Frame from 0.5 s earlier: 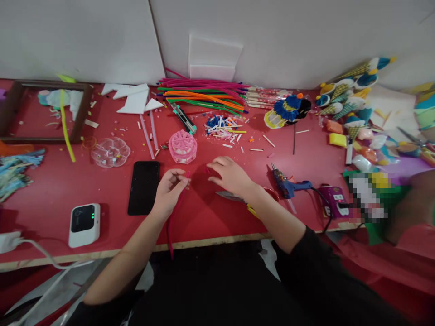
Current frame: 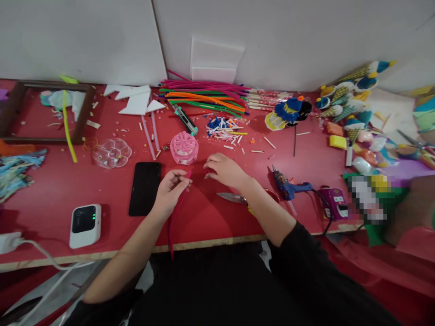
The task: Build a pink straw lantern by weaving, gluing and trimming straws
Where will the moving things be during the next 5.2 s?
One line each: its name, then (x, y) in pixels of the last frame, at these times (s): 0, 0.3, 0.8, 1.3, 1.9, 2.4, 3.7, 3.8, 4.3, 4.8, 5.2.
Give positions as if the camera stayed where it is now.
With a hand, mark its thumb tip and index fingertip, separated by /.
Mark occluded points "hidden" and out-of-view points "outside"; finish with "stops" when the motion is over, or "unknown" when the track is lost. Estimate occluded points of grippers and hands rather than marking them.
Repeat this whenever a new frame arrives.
pink pipe cleaner: (171, 226) (171, 223) (176, 210) (174, 210) (179, 209) (185, 213) (172, 230) (172, 230) (181, 226) (183, 222) (184, 230)
pink pipe cleaner: hidden hidden hidden hidden outside (188, 191) (174, 230) (174, 230) (182, 226) (185, 222) (185, 229)
short pink straw piece: (200, 173) (194, 174) hidden hidden hidden (223, 181) hidden hidden hidden (206, 179) (205, 188)
left hand: (191, 182)/(184, 176) (191, 181)/(185, 177) (182, 176)/(176, 173) (175, 170)/(173, 173) (170, 169)/(170, 171) (192, 157)/(195, 157) (208, 194)/(207, 202) (207, 193)/(206, 202) (197, 185)/(198, 189) (206, 185)/(205, 192) (207, 190)/(211, 200)
right hand: (205, 177)/(202, 172) (194, 180)/(193, 173) (226, 171)/(219, 170) (210, 93)/(205, 91) (266, 0)/(255, 15) (185, 197)/(191, 197) (205, 188)/(202, 181) (204, 188)/(200, 183) (225, 176)/(224, 170) (207, 178)/(204, 176) (205, 192)/(200, 191)

